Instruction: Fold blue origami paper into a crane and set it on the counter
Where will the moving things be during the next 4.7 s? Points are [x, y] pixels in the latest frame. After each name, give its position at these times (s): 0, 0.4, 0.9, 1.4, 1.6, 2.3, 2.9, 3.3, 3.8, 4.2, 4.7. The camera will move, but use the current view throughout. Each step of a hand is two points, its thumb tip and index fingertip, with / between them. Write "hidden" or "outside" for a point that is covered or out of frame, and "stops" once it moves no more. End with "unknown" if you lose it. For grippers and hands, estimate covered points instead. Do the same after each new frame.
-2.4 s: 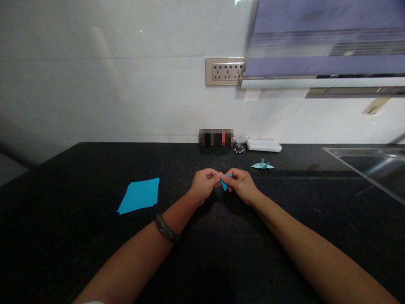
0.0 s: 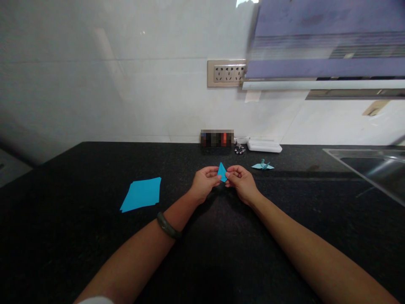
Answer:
folded blue origami paper: [222, 173] [222, 172] [222, 170] [224, 170] [222, 169] [223, 171] [223, 176] [223, 176] [227, 180] [230, 177] [230, 176]
left hand: [224, 177]/[221, 170] [219, 173]/[216, 169] [222, 176]/[218, 169] [222, 173]/[220, 171] [217, 167]/[220, 175] [217, 170]/[222, 171] [219, 169]/[222, 177] [219, 169]/[222, 176] [224, 174]/[226, 180] [228, 182]/[228, 182] [229, 183]/[229, 183]

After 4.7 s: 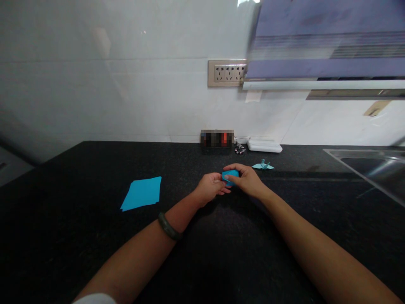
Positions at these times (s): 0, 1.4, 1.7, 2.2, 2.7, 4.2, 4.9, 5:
folded blue origami paper: [230, 176] [226, 174] [229, 171] [228, 172] [229, 168] [228, 174] [223, 169] [223, 170]
left hand: [229, 183]/[229, 183] [226, 178]/[222, 175] [220, 171]/[223, 173] [221, 170]/[225, 174] [226, 176]/[228, 174] [222, 176]/[225, 175] [215, 167]/[220, 170] [215, 167]/[220, 171]
right hand: [227, 177]/[224, 170] [225, 175]/[226, 175] [227, 172]/[227, 171] [225, 173]/[225, 172] [228, 167]/[226, 173] [225, 175]/[222, 174] [228, 170]/[221, 174] [226, 173]/[221, 174]

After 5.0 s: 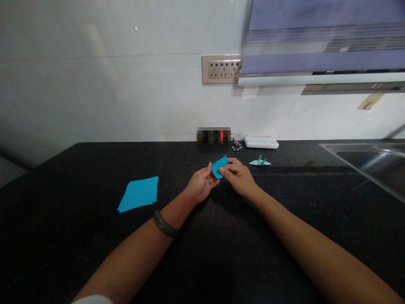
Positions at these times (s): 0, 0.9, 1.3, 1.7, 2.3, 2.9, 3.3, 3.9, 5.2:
folded blue origami paper: [220, 167] [223, 175] [219, 176] [218, 171] [216, 171] [216, 174] [216, 173] [213, 173] [216, 175]
left hand: [212, 165]/[217, 168] [221, 171]/[221, 170] [219, 175]/[219, 169] [218, 172]/[217, 165] [218, 170]/[216, 168] [217, 171]/[219, 173] [215, 167]/[219, 171] [218, 170]/[218, 172] [220, 176]/[218, 174]

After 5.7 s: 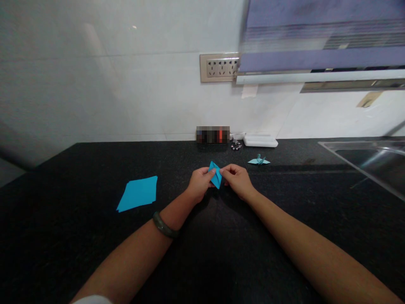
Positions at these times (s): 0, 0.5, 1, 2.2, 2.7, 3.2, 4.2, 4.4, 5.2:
left hand: [217, 170]/[219, 174] [219, 173]/[221, 179] [221, 174]/[223, 180] [218, 179]/[222, 183] [219, 179]/[219, 182] [217, 173]/[213, 170] [215, 168]/[214, 167] [215, 167]/[214, 168] [219, 172]/[217, 174]
right hand: [221, 170]/[221, 173] [221, 169]/[219, 172] [222, 169]/[220, 171] [222, 169]/[220, 173] [228, 162]/[223, 172] [220, 171]/[219, 174] [221, 171]/[219, 168] [220, 172]/[218, 169] [226, 166]/[221, 164]

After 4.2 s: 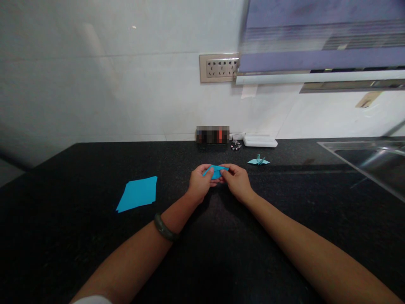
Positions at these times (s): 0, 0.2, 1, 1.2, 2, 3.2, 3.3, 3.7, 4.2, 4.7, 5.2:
folded blue origami paper: [216, 172] [216, 174] [219, 175] [221, 179] [221, 179] [222, 178] [222, 179] [224, 170] [224, 176] [219, 170] [215, 170]
left hand: [215, 169]/[214, 167] [215, 167]/[214, 168] [219, 172]/[217, 175] [221, 172]/[222, 176] [222, 176]/[222, 178] [223, 176]/[223, 179] [222, 175]/[222, 178] [224, 178]/[224, 181] [223, 172]/[221, 166] [218, 171]/[221, 173] [215, 172]/[216, 177]
right hand: [221, 171]/[219, 168] [220, 172]/[218, 169] [226, 166]/[221, 164] [225, 167]/[220, 165] [224, 167]/[220, 164] [225, 163]/[220, 172] [220, 168]/[221, 175] [228, 161]/[228, 165] [223, 166]/[224, 170] [220, 172]/[223, 178] [221, 176]/[218, 177]

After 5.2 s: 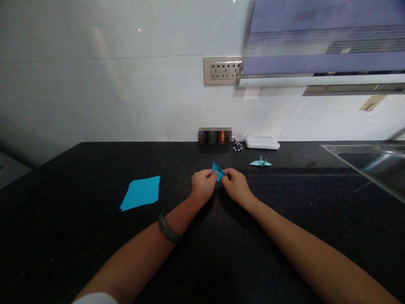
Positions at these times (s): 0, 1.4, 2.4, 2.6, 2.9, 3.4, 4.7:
left hand: [217, 173]/[219, 177] [222, 177]/[227, 170] [219, 170]/[220, 171] [217, 168]/[219, 171] [218, 168]/[217, 168] [223, 172]/[222, 171] [217, 169]/[216, 177]
right hand: [224, 177]/[220, 178] [229, 171]/[228, 172] [224, 179]/[218, 172] [225, 179]/[219, 174] [225, 173]/[225, 175] [227, 170]/[225, 173] [225, 179]/[224, 181]

